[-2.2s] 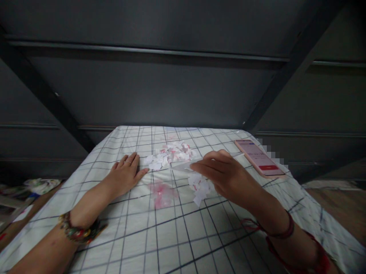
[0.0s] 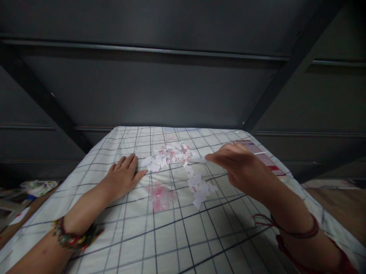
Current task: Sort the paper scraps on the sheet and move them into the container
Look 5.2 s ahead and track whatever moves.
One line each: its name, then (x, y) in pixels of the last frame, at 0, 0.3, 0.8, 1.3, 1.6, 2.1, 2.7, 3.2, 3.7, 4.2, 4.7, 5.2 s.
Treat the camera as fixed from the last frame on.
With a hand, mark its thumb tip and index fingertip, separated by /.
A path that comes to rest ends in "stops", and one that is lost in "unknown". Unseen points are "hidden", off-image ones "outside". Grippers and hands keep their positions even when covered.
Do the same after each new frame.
clear plastic ruler: (220, 158) (227, 158) (220, 159) (221, 158) (219, 156) (219, 158) (202, 164) (198, 166) (196, 166) (199, 165) (200, 171) (203, 171)
right hand: (233, 164)/(206, 163) (236, 164)/(210, 163) (233, 166)/(207, 166) (230, 166)/(206, 167) (229, 162)/(204, 161) (230, 165)/(205, 163) (221, 169)/(198, 170) (209, 169)/(190, 171) (197, 173)/(186, 172) (205, 170)/(191, 172) (216, 170)/(196, 176) (221, 172)/(198, 177)

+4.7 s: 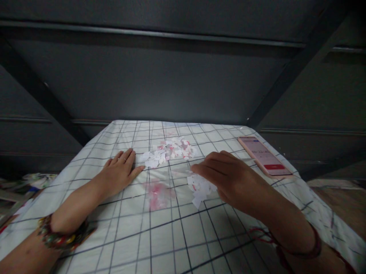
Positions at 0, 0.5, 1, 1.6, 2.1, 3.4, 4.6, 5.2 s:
clear plastic ruler: (200, 169) (203, 169) (199, 167) (197, 171) (222, 154) (219, 154) (231, 156) (226, 153)
left hand: (142, 166)/(135, 153) (143, 167)/(134, 153) (142, 167)/(133, 153) (142, 167)/(133, 153) (142, 167)/(133, 154) (159, 179)/(166, 172) (160, 183)/(166, 171) unknown
right hand: (218, 168)/(196, 174) (224, 171)/(197, 175) (215, 171)/(189, 173) (201, 179)/(183, 183) (235, 160)/(205, 156) (231, 159)/(205, 158) (237, 161)/(212, 164) (233, 157)/(208, 155)

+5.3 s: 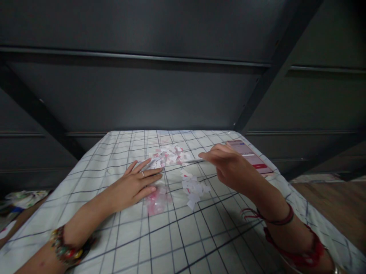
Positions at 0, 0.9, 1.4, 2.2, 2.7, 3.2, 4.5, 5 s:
clear plastic ruler: (214, 158) (202, 161) (210, 160) (218, 160) (223, 160) (200, 169) (195, 170) (192, 171)
right hand: (220, 161)/(200, 161) (209, 164)/(189, 165) (219, 165)/(196, 165) (226, 166)/(203, 165) (230, 165)/(211, 169) (209, 171)/(192, 175) (192, 178)/(182, 179) (188, 179)/(178, 180)

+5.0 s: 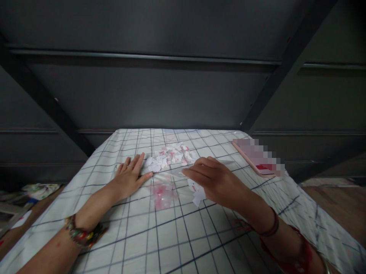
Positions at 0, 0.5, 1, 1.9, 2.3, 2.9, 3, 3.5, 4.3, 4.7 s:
clear plastic ruler: (198, 168) (199, 163) (198, 167) (193, 170) (188, 171) (189, 168) (190, 168) (190, 168) (196, 165) (192, 169)
right hand: (194, 176)/(184, 176) (206, 167)/(189, 167) (207, 171)/(190, 175) (197, 178)/(184, 182) (187, 181)/(178, 182) (180, 184)/(175, 184) (181, 185)/(176, 185) (181, 184)/(175, 185) (189, 177)/(182, 175) (185, 181)/(179, 182)

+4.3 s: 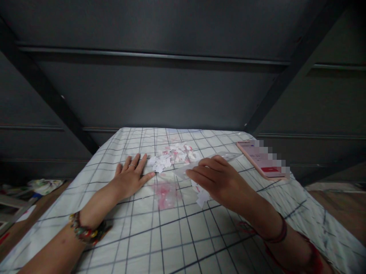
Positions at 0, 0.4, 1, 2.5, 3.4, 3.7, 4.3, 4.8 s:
clear plastic ruler: (203, 165) (199, 169) (210, 168) (219, 163) (224, 158) (228, 157) (230, 158) (221, 161)
left hand: (153, 172)/(145, 155) (153, 172)/(146, 156) (154, 172)/(147, 154) (165, 178)/(171, 173) (166, 181)/(173, 177) stops
right hand: (196, 177)/(188, 176) (192, 182)/(185, 182) (220, 170)/(199, 174) (230, 168)/(206, 169) (232, 162)/(210, 163) (237, 161)/(213, 161) (239, 163)/(215, 163) (229, 165)/(205, 166)

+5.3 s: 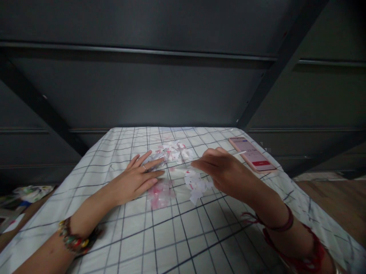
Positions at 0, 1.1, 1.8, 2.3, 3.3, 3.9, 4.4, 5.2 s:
clear plastic ruler: (206, 162) (222, 157) (206, 164) (212, 164) (214, 156) stops
right hand: (212, 164)/(197, 171) (231, 162)/(208, 164) (210, 167)/(195, 176) (220, 168)/(202, 174) (221, 161)/(198, 160) (220, 160)/(201, 161) (222, 165)/(202, 169) (219, 162)/(198, 162)

